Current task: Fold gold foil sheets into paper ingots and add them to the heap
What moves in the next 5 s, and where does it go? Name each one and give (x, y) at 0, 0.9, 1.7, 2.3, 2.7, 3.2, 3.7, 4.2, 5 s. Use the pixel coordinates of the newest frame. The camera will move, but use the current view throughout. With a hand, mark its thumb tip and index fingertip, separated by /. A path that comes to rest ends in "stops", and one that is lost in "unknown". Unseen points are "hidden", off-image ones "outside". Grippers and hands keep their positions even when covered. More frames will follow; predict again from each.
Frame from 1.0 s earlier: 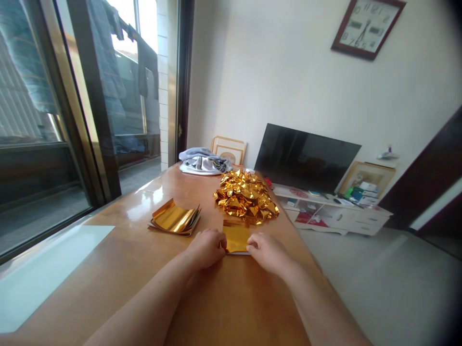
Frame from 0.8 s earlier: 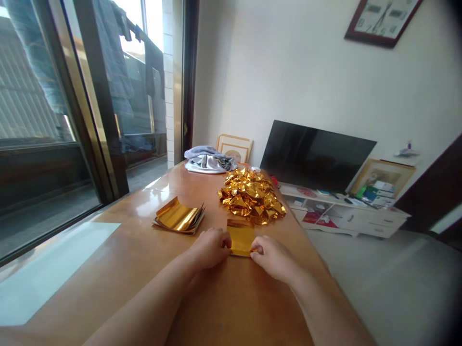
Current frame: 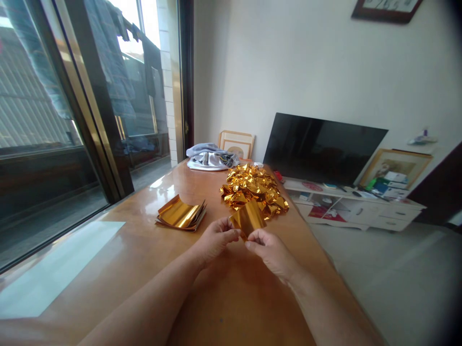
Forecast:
gold foil sheet with white back: (248, 220) (246, 235) (244, 240) stops
left hand: (244, 234)/(241, 232) (236, 247)/(238, 248) (240, 258)/(240, 259) (231, 250)/(233, 251) (229, 249)/(232, 250) (228, 247)/(231, 248) (228, 247)/(235, 243) (238, 251)/(251, 254) (242, 255)/(246, 255)
right hand: (246, 243)/(249, 245) (269, 223)/(270, 217) (256, 258)/(254, 263) (254, 251)/(255, 254) (256, 250)/(257, 252) (256, 251)/(256, 249) (257, 250)/(256, 248) stops

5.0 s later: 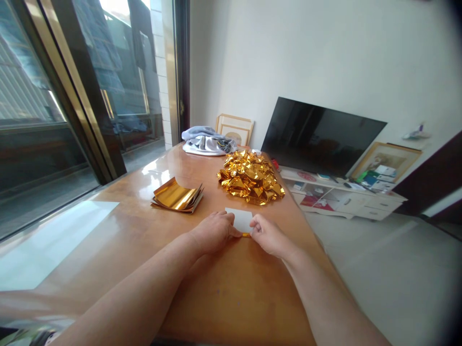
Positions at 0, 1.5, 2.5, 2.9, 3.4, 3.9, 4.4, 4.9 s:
left hand: (237, 236)/(241, 236) (239, 237)/(242, 236) (225, 230)/(231, 232) (221, 231)/(229, 232) (223, 230)/(228, 231) stops
right hand: (255, 233)/(251, 229) (248, 249)/(251, 234) (245, 248)/(238, 236) (240, 248)/(231, 234) (236, 247)/(224, 232) (243, 247)/(235, 234) (260, 247)/(252, 237) (263, 228)/(259, 231)

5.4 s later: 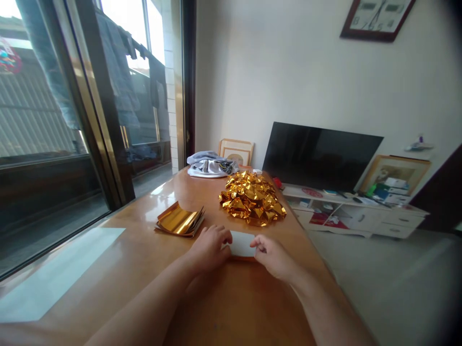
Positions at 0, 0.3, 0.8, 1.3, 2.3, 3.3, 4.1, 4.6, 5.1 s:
gold foil sheet with white back: (243, 245) (246, 241) (238, 234) (246, 239) (243, 242) (234, 267) (235, 267) (241, 253) (236, 253)
left hand: (226, 249)/(230, 246) (228, 245)/(231, 241) (243, 237)/(242, 244) (240, 247)/(238, 247) (236, 241)/(234, 236) (224, 253)/(233, 239) (229, 256)/(234, 263) (242, 248)/(231, 262) (230, 248)/(230, 251)
right hand: (256, 256)/(251, 249) (258, 249)/(257, 242) (250, 246)/(253, 244) (255, 246)/(250, 232) (260, 237)/(258, 239) (257, 274)/(246, 271) (254, 274)/(247, 271) (246, 260)/(243, 262) (248, 252)/(252, 249)

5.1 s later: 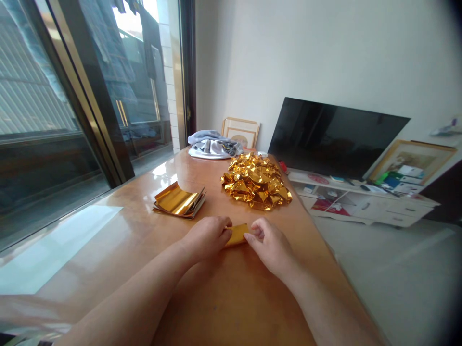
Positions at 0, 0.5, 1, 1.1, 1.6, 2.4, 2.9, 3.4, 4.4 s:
gold foil sheet with white back: (236, 235) (238, 236) (238, 238) (239, 241) (238, 242) (237, 243) (237, 243) (237, 242) (230, 243)
left hand: (231, 230)/(230, 233) (231, 233)/(231, 232) (233, 235)/(231, 236) (234, 236)/(232, 237) (235, 239)/(231, 240) (233, 236)/(229, 239) (232, 236)/(230, 238) (232, 237)/(231, 238) (216, 242)/(222, 235)
right hand: (249, 235)/(253, 233) (255, 235)/(251, 217) (252, 243)/(249, 214) (254, 245)/(251, 214) (246, 252)/(243, 250) (245, 254)/(244, 251) (242, 258)/(241, 249) (242, 259)/(240, 249) (238, 254)/(239, 247)

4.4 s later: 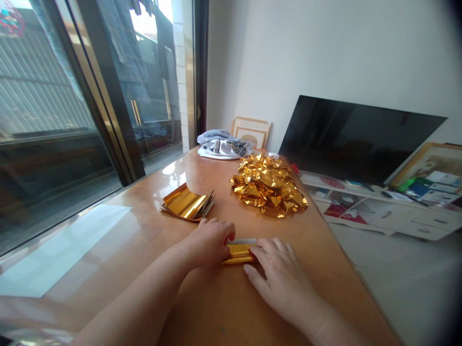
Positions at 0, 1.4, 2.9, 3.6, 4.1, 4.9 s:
left hand: (225, 249)/(231, 242) (216, 242)/(222, 245) (218, 243)/(224, 247) (225, 251)/(223, 245) stops
right hand: (249, 265)/(249, 257) (244, 271)/(245, 252) (247, 273)/(246, 252) (248, 275)/(246, 254) (247, 274)/(248, 250) (246, 273)/(251, 247)

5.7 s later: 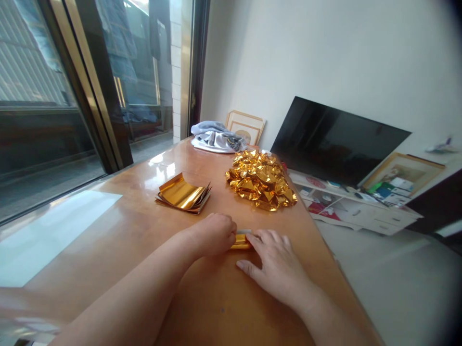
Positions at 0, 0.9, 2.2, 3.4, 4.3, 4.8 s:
left hand: (235, 235)/(231, 241) (236, 235)/(241, 239) (232, 246)/(239, 244) (236, 244)/(240, 241) (231, 244)/(240, 239) (232, 247)/(239, 240)
right hand: (241, 262)/(247, 240) (243, 263)/(239, 237) (232, 272)/(234, 244) (253, 256)/(244, 241) (240, 243)/(245, 243) (239, 246)/(245, 245)

